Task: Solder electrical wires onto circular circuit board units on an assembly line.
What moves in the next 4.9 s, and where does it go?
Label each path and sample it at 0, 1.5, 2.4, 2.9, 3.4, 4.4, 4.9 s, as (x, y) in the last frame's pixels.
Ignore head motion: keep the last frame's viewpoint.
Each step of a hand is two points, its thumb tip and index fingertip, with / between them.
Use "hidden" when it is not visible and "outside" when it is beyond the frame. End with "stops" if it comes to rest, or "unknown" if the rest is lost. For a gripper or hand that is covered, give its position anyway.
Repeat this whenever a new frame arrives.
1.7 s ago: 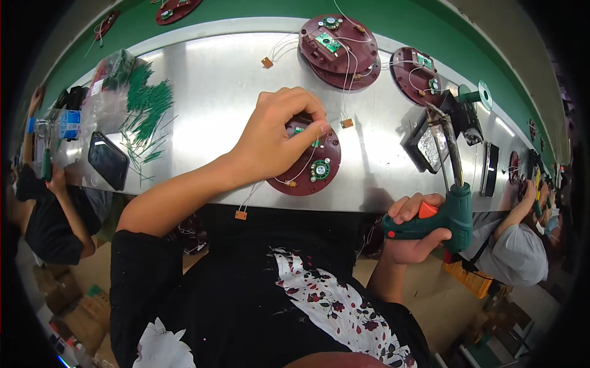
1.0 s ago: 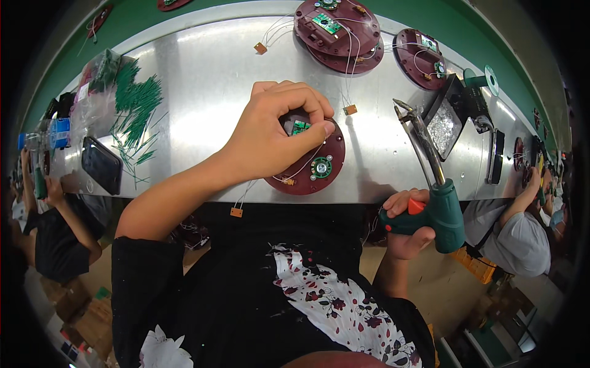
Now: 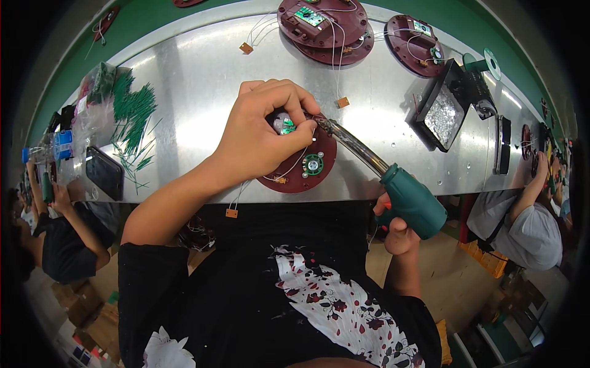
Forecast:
green soldering gun: (408, 197) (435, 188) (430, 162) (410, 153) (377, 186) (397, 184) (418, 183)
round maroon circuit board unit: (297, 155) outside stops
round maroon circuit board unit: hidden outside (244, 132) (246, 133) (250, 135) (251, 136) (246, 137)
left hand: (310, 128)/(297, 128) outside (244, 148)/(208, 116) (165, 121)/(160, 120) (239, 123)/(232, 103) (245, 119)/(240, 103) (254, 123)/(255, 113)
right hand: (394, 222)/(385, 188) (432, 221)/(411, 173) (443, 186)/(394, 153) (421, 180)/(374, 147) (359, 224)/(353, 170) (381, 225)/(365, 168) (414, 218)/(384, 166)

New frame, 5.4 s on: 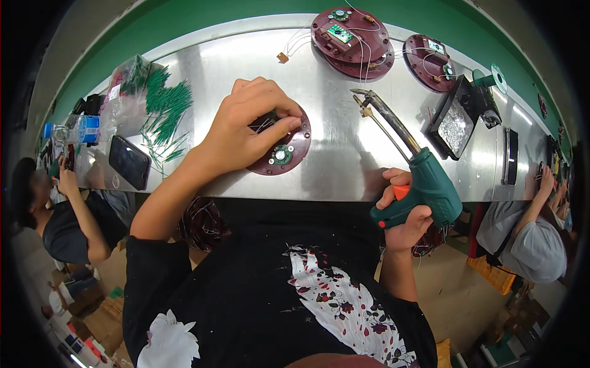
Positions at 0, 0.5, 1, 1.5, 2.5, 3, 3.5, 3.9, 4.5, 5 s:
green soldering gun: (431, 184) (423, 186) (393, 198) (389, 198) (427, 190) (440, 205) (457, 200) (452, 188) (443, 178) (427, 181)
round maroon circuit board unit: (275, 138) (273, 143) (278, 149) (277, 150) (270, 130) outside stops
round maroon circuit board unit: hidden hidden hidden hidden outside outside (321, 32) (291, 132) stops
left hand: (293, 124)/(294, 119) (292, 129)/(285, 126) (291, 133)/(278, 129) (289, 135)/(282, 132) (269, 157)/(291, 80) outside (319, 87)/outside (233, 140)/(218, 103) (187, 117)/(182, 113) (255, 100)/(249, 92)
right hand: (431, 214)/(399, 172) (420, 218)/(395, 173) (374, 221)/(366, 197) (365, 221)/(366, 197) (426, 222)/(390, 183) (442, 231)/(405, 194) (458, 225)/(428, 188) (455, 213)/(424, 176) (447, 202)/(414, 171) (426, 210)/(403, 169)

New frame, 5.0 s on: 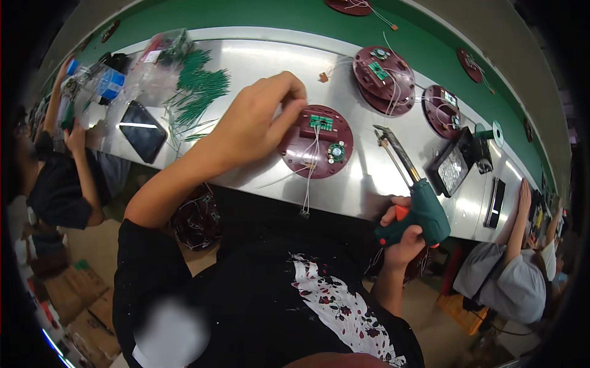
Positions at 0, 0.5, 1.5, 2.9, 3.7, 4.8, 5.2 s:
green soldering gun: (425, 210) (404, 195) (422, 196) (437, 214) (443, 219) (408, 227) (407, 225)
round maroon circuit board unit: (316, 142) (316, 142) (316, 142) (316, 167) (325, 172) (323, 177) (324, 178)
left hand: (298, 106)/(295, 98) (322, 121)/(320, 109) (325, 124)/(324, 112) (308, 152)/(305, 145) (337, 145)/(335, 144) (336, 163)/(328, 161) (337, 163)/(331, 162)
right hand: (422, 232)/(405, 197) (391, 217)/(384, 185) (415, 216)/(396, 190) (434, 235)/(416, 204) (440, 238)/(418, 207) (396, 250)/(392, 211) (393, 247)/(393, 211)

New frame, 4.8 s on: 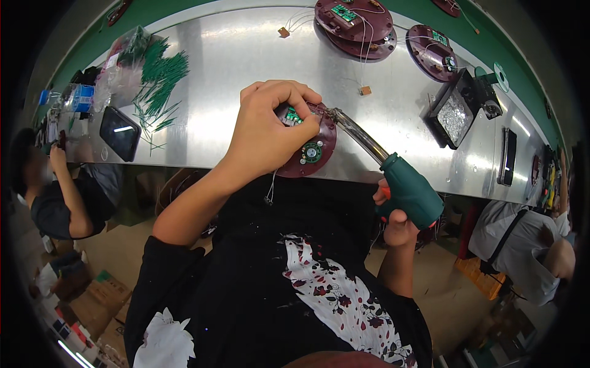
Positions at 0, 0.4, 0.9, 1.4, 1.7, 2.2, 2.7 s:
green soldering gun: (408, 187) (407, 185) (430, 182) (430, 186) (444, 188) (460, 202) (471, 190)
round maroon circuit board unit: (299, 140) (300, 140) (299, 140) (292, 138) (253, 25) outside outside
round maroon circuit board unit: (353, 17) (353, 17) (353, 17) (353, 17) (353, 17) (352, 19) (275, 138)
left hand: (311, 121)/(301, 121) (312, 121)/(304, 121) (313, 122)/(304, 122) (297, 159)/(309, 99) (274, 54)/outside (357, 52)/outside (256, 170)/(307, 147)
right hand: (395, 216)/(389, 170) (390, 212)/(389, 169) (423, 215)/(404, 166) (423, 214)/(407, 168) (439, 217)/(415, 171) (462, 227)/(436, 186) (472, 218)/(440, 170)

